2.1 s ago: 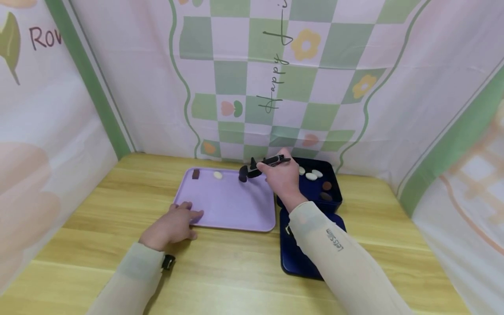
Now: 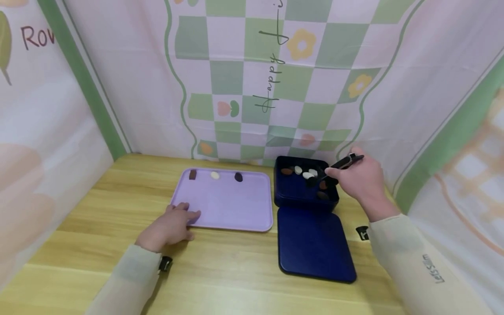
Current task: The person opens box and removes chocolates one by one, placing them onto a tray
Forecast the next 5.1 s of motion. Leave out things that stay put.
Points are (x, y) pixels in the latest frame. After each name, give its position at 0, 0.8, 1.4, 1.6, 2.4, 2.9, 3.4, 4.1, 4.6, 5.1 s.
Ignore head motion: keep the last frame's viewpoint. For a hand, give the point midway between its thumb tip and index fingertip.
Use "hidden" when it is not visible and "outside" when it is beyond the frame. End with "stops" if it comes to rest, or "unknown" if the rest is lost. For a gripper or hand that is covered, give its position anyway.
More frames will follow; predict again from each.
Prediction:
black tongs: (334, 169) (334, 170) (334, 172) (339, 172) (349, 171) (330, 161) (300, 158) (277, 164) (274, 166) (273, 166)
dark squarish chocolate: (323, 195) hidden hidden hidden hidden hidden hidden (258, 179) stops
right hand: (347, 168) (344, 170) (344, 171) (350, 167) (372, 161) (350, 151) (315, 151) (288, 163) (284, 165) (282, 166)

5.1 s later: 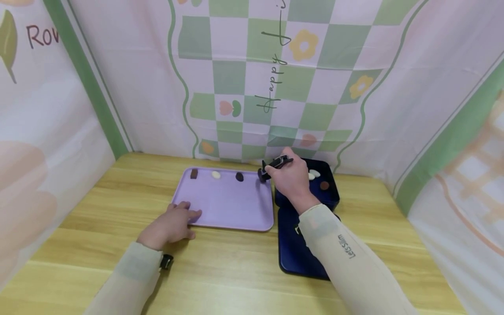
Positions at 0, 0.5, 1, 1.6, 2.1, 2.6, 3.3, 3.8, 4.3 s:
black tongs: (274, 166) (270, 169) (276, 166) (313, 157) (315, 169) (326, 165) (327, 165) (326, 164) (333, 159)
round brown chocolate: (324, 186) (324, 186) (324, 186) (324, 186) (324, 186) (324, 186) (324, 186) (308, 178) (293, 170)
right hand: (283, 166) (279, 170) (285, 165) (324, 156) (326, 169) (331, 168) (337, 165) (335, 165) (345, 151)

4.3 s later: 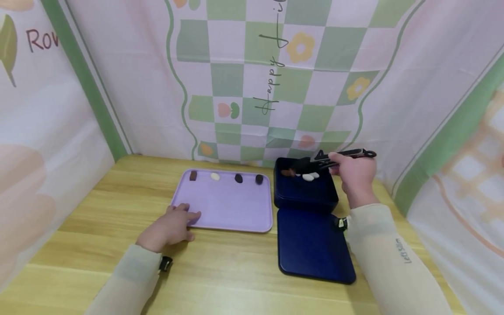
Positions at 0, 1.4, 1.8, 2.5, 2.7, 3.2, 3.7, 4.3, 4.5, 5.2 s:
black tongs: (331, 160) (222, 178) (223, 176) (227, 174) (249, 169) (332, 167) (332, 173) (331, 178) (330, 179) (336, 181)
round brown chocolate: (291, 171) (187, 186) stops
right hand: (343, 152) (239, 172) (240, 171) (247, 170) (271, 165) (353, 164) (352, 169) (344, 174) (344, 174) (354, 176)

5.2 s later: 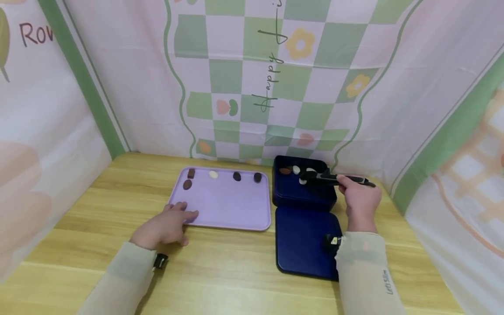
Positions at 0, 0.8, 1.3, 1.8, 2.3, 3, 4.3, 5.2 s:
black tongs: (335, 179) (339, 178) (296, 167) (251, 178) (241, 178) (242, 178) (301, 153) (299, 162)
white oval chocolate: (302, 181) (299, 172) (253, 157) (213, 179) (212, 184) stops
right hand: (353, 175) (359, 174) (321, 165) (271, 172) (256, 174) (256, 173) (315, 151) (310, 161)

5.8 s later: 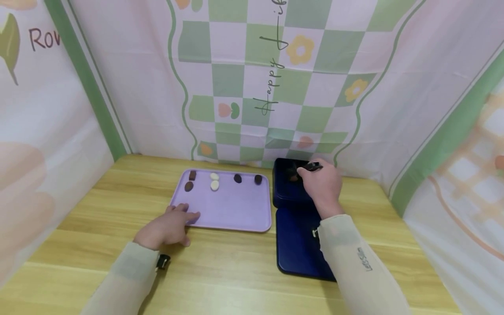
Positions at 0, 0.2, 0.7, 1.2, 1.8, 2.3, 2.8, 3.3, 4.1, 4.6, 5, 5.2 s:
black tongs: (303, 169) (304, 170) (315, 169) (323, 167) (298, 169) (272, 181) (261, 186) (261, 184) (319, 167) (328, 174) stops
brown oval chocolate: (293, 179) (295, 181) (302, 178) (303, 174) hidden hidden (239, 188) stops
right hand: (312, 169) (315, 169) (328, 166) (338, 162) (314, 167) (287, 178) (273, 185) (275, 182) (336, 165) (343, 171) (345, 174) (342, 176)

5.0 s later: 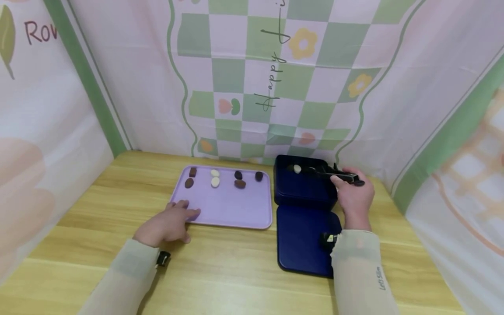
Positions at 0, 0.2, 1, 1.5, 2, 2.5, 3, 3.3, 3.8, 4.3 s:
black tongs: (333, 173) (333, 174) (339, 170) (323, 165) (290, 175) (283, 178) (279, 178) (273, 182) (276, 181) (317, 164)
white oval chocolate: (312, 170) (313, 169) (310, 166) (281, 162) (259, 180) (255, 186) (253, 185) (256, 185) (260, 184) (261, 184)
right hand: (348, 172) (345, 173) (352, 166) (342, 161) (306, 170) (297, 175) (291, 175) (285, 179) (287, 179) (330, 162)

